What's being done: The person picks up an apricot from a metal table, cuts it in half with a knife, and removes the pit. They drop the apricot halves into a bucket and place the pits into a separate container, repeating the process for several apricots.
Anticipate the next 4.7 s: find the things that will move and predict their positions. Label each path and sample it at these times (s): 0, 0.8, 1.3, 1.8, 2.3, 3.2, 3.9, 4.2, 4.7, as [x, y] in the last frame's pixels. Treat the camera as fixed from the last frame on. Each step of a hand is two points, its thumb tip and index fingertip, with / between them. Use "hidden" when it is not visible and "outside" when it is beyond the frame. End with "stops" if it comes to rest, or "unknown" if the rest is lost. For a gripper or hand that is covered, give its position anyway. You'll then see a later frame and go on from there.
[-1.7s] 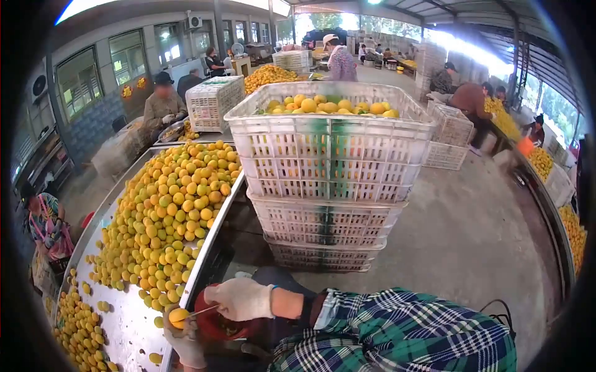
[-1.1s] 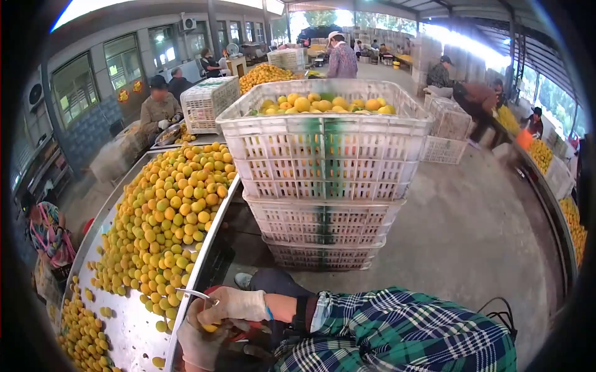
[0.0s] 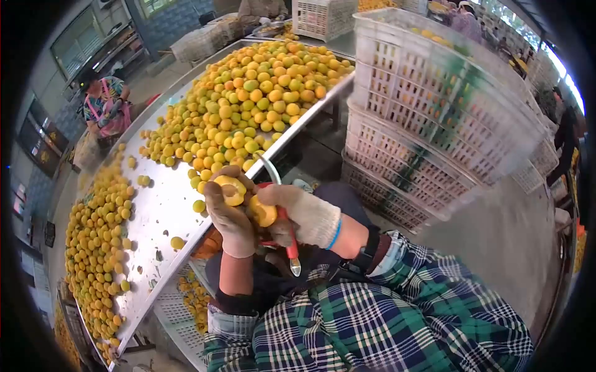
red-handled knife with scoop end: [282, 209] [283, 194] [204, 210] [253, 160] [273, 146] [263, 153] [250, 212] [245, 224] [256, 197]
yellow-orange apricot: [230, 191] [217, 213] [204, 231] [235, 220] [256, 216] [259, 230] [231, 207] [228, 207] [188, 230]
orange apricot half: [263, 211] [268, 168] hidden hidden hidden hidden hidden hidden hidden
left hand: [204, 186]/[237, 170] [195, 206]/[216, 199] [182, 225]/[203, 213] [207, 203]/[243, 204] [228, 193]/[258, 193] [251, 216]/[263, 196] [201, 191]/[235, 185] [203, 195]/[237, 195] [163, 221]/[187, 217]
right hand: [264, 191]/[261, 208] [279, 148]/[264, 166] [183, 191]/[181, 187] [247, 129]/[226, 134] [250, 139]/[240, 147] [268, 115]/[253, 149] [236, 209]/[227, 184] [239, 228]/[229, 211] [246, 206]/[248, 192]

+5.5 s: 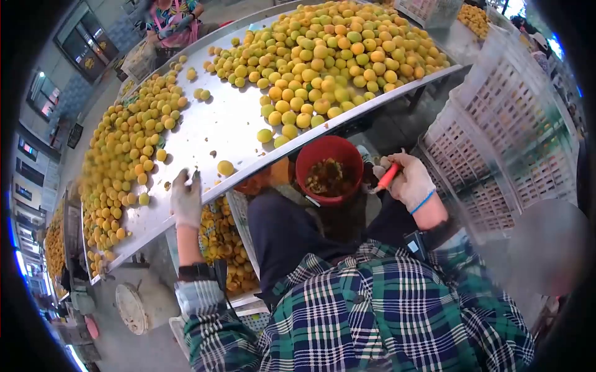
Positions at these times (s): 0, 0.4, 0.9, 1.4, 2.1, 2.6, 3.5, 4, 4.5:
red-handled knife with scoop end: [393, 169] [456, 184] [365, 125] [388, 132] [350, 113] [312, 102] [318, 109] [320, 110] [310, 116]
yellow apricot: [225, 167] [229, 164] [286, 123] [362, 127] [338, 110] [303, 91] [300, 95] [307, 94] [303, 93]
left hand: [196, 181]/[185, 172] [231, 164]/[227, 158] [263, 110]/[290, 113] [338, 104]/[352, 105] [321, 94]/[335, 102] [293, 86]/[299, 92] [280, 91]/[301, 90] [290, 88]/[304, 90] [294, 90]/[300, 95]
right hand: [394, 154]/[390, 157] [457, 170]/[448, 169] [359, 130]/[356, 111] [380, 143]/[399, 106] [349, 125]/[357, 90] [307, 110]/[313, 88] [312, 112]/[321, 91] [312, 113]/[322, 91] [307, 117]/[315, 99]

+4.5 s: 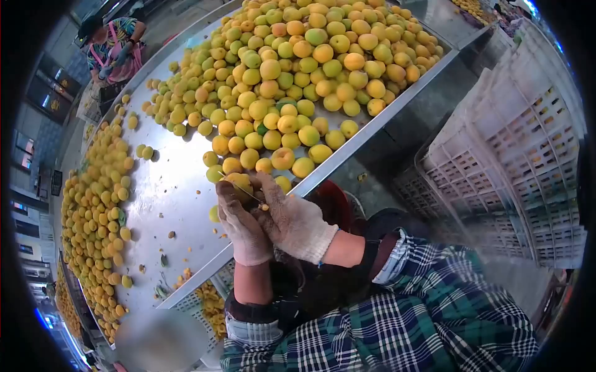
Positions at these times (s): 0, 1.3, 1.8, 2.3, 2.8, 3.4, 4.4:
red-handled knife with scoop end: [264, 206] [268, 209] [274, 205] [285, 203] [276, 194] [287, 194] [338, 147]
yellow apricot: [241, 187] [248, 193] [259, 198] [273, 201] [270, 185] [278, 192] [279, 203]
left hand: [227, 186]/[242, 173] [228, 183]/[254, 172] [276, 196]/[265, 188] [291, 205]/[274, 188] [285, 189]/[268, 169] [286, 200]/[273, 178] [254, 180]/[284, 188]
right hand: [259, 210]/[267, 172] [266, 212]/[266, 171] [269, 209]/[268, 188] [278, 213]/[276, 208] [281, 198]/[282, 187] [282, 199]/[278, 188] [334, 113]/[319, 124]

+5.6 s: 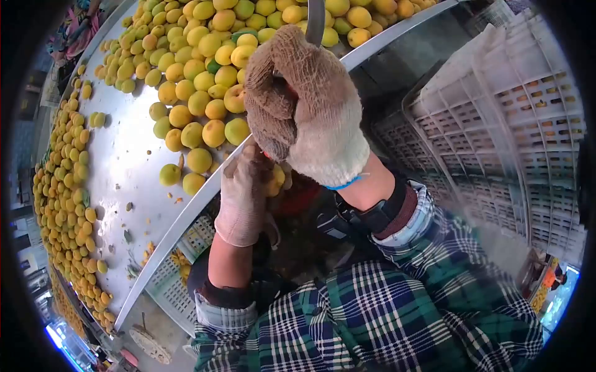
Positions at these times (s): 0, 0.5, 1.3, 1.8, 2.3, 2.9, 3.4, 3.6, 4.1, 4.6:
red-handled knife with scoop end: [292, 90] [305, 80] [223, 193] [300, 64] [316, 68] [302, 81] [298, 63] [301, 61] [296, 82] [259, 94]
yellow apricot: [273, 179] [264, 186] [201, 155] [163, 163] hidden hidden hidden hidden hidden hidden
yellow apricot: hidden hidden hidden hidden hidden [211, 98] [125, 230] [149, 298] hidden hidden
left hand: [266, 154]/[277, 141] [238, 133]/[279, 154] [170, 138]/[206, 130] [138, 148]/[161, 137] [208, 100]/[205, 81] [215, 101]/[214, 92] [130, 230]/[122, 239] [151, 297]/[144, 299] [122, 208]/[115, 196] [168, 101]/[161, 72]
right hand: [281, 57]/[255, 73] [319, 31]/[306, 60] [212, 191]/[211, 175] [264, 74]/[270, 80] [288, 66]/[291, 71] [284, 75]/[292, 76] [282, 68]/[291, 59] [283, 66]/[289, 57] [292, 86]/[294, 74] [269, 104]/[257, 79]

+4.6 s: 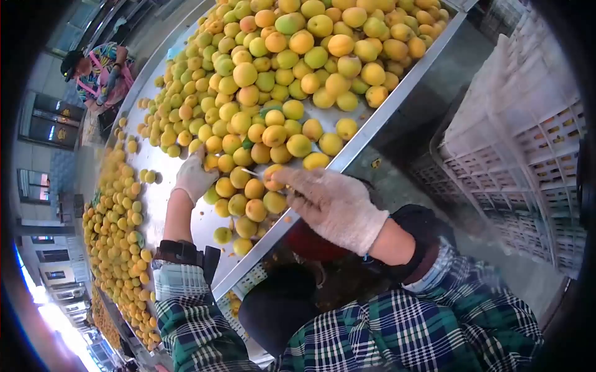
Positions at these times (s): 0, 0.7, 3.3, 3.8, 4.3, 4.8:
red-handled knife with scoop end: [288, 190] [282, 203] hidden hidden outside outside
yellow-orange apricot: [197, 148] [248, 228] hidden hidden [248, 313] [255, 361]
left hand: [214, 172]/[203, 145] [220, 225]/[246, 197] unknown
right hand: [297, 198]/[284, 176] [275, 223]/[276, 205] unknown

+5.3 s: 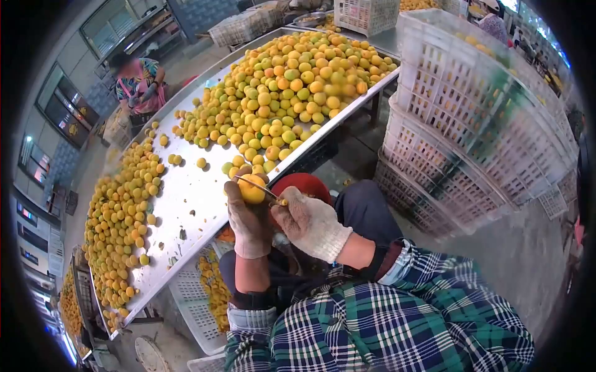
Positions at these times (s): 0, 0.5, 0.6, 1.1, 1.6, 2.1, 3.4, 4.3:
red-handled knife with scoop end: [280, 201] [287, 198] [286, 194] [285, 197] [283, 196] [291, 206] [301, 218] [292, 188]
yellow-orange apricot: [252, 188] [265, 185] [264, 182] [257, 178] [265, 182] [270, 188] [290, 208] [254, 215]
left hand: [222, 183]/[248, 169] [245, 181]/[262, 166] [255, 180]/[261, 166] [240, 176]/[267, 174] [246, 174]/[265, 171] [261, 180]/[271, 179] [302, 216]/[291, 197] [265, 221]/[249, 205]
right hand: [275, 209]/[286, 201] [281, 206]/[292, 200] [282, 202]/[292, 196] [280, 205]/[289, 196] [278, 203]/[290, 196] [291, 213]/[303, 200] [301, 225]/[292, 208] [281, 200]/[277, 196]

